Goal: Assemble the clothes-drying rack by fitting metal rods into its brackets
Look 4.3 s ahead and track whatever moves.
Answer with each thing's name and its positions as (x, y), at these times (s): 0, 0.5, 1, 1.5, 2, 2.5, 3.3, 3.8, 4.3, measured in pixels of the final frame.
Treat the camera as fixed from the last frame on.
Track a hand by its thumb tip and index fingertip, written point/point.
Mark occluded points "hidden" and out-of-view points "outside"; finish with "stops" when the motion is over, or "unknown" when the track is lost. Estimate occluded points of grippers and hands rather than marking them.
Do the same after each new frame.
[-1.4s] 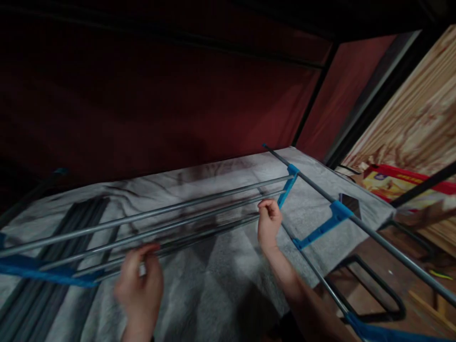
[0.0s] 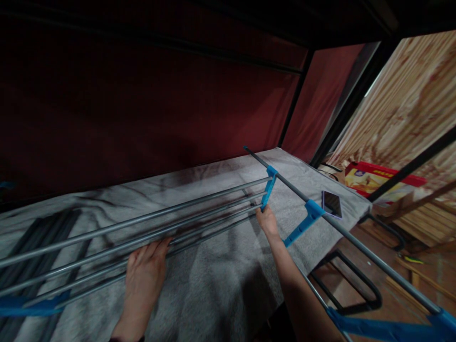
grey metal drying rack with blue brackets: (180, 223) (179, 223) (178, 223) (181, 223) (191, 222) (176, 227) (182, 225) (179, 226) (177, 226)
left hand: (165, 250)/(172, 239) (164, 251)/(170, 240) (165, 249)/(169, 240) (165, 255)/(165, 245) (172, 262)/(182, 250) (172, 261)/(184, 249) (173, 258)/(184, 248) stops
right hand: (259, 207)/(259, 209) (258, 207)/(259, 210) (258, 206)/(259, 209) (259, 208)/(259, 210) (258, 214)/(261, 210) (260, 214)/(258, 210) (257, 219)/(254, 211) (254, 218)/(254, 213) (253, 217)/(254, 213)

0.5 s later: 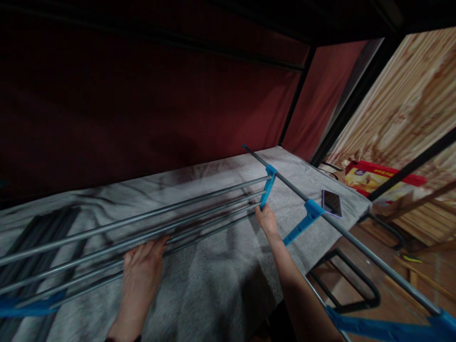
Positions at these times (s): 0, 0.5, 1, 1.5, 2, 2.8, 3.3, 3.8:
grey metal drying rack with blue brackets: (178, 221) (178, 221) (181, 222) (191, 221) (175, 225) (181, 224) (178, 224) (177, 224)
left hand: (163, 249)/(169, 239) (164, 247)/(169, 239) (164, 254)/(164, 243) (172, 260)/(181, 249) (171, 259)/(183, 247) (173, 256)/(183, 247) stops
right hand: (258, 206)/(259, 208) (258, 205)/(259, 208) (259, 207)/(258, 209) (257, 213)/(261, 209) (260, 213)/(257, 209) (257, 218)/(254, 210) (253, 217)/(253, 211) (253, 216)/(253, 212)

